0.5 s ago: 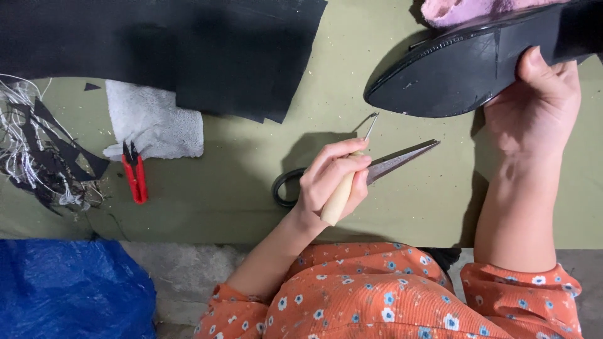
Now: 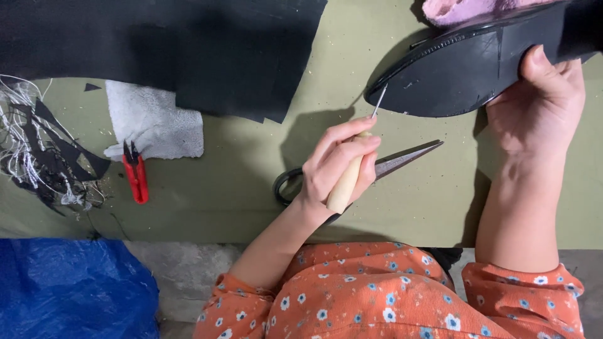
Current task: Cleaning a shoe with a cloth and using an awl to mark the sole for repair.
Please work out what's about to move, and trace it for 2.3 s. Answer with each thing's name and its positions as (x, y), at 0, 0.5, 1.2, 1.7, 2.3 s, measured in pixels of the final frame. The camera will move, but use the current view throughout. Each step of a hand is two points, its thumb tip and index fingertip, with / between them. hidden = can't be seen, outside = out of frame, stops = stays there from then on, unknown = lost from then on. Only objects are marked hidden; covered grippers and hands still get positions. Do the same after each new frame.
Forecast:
left hand: (368, 149)/(376, 142) (368, 145)/(375, 143) (366, 153)/(371, 146) (369, 149)/(373, 145) (364, 157)/(370, 157)

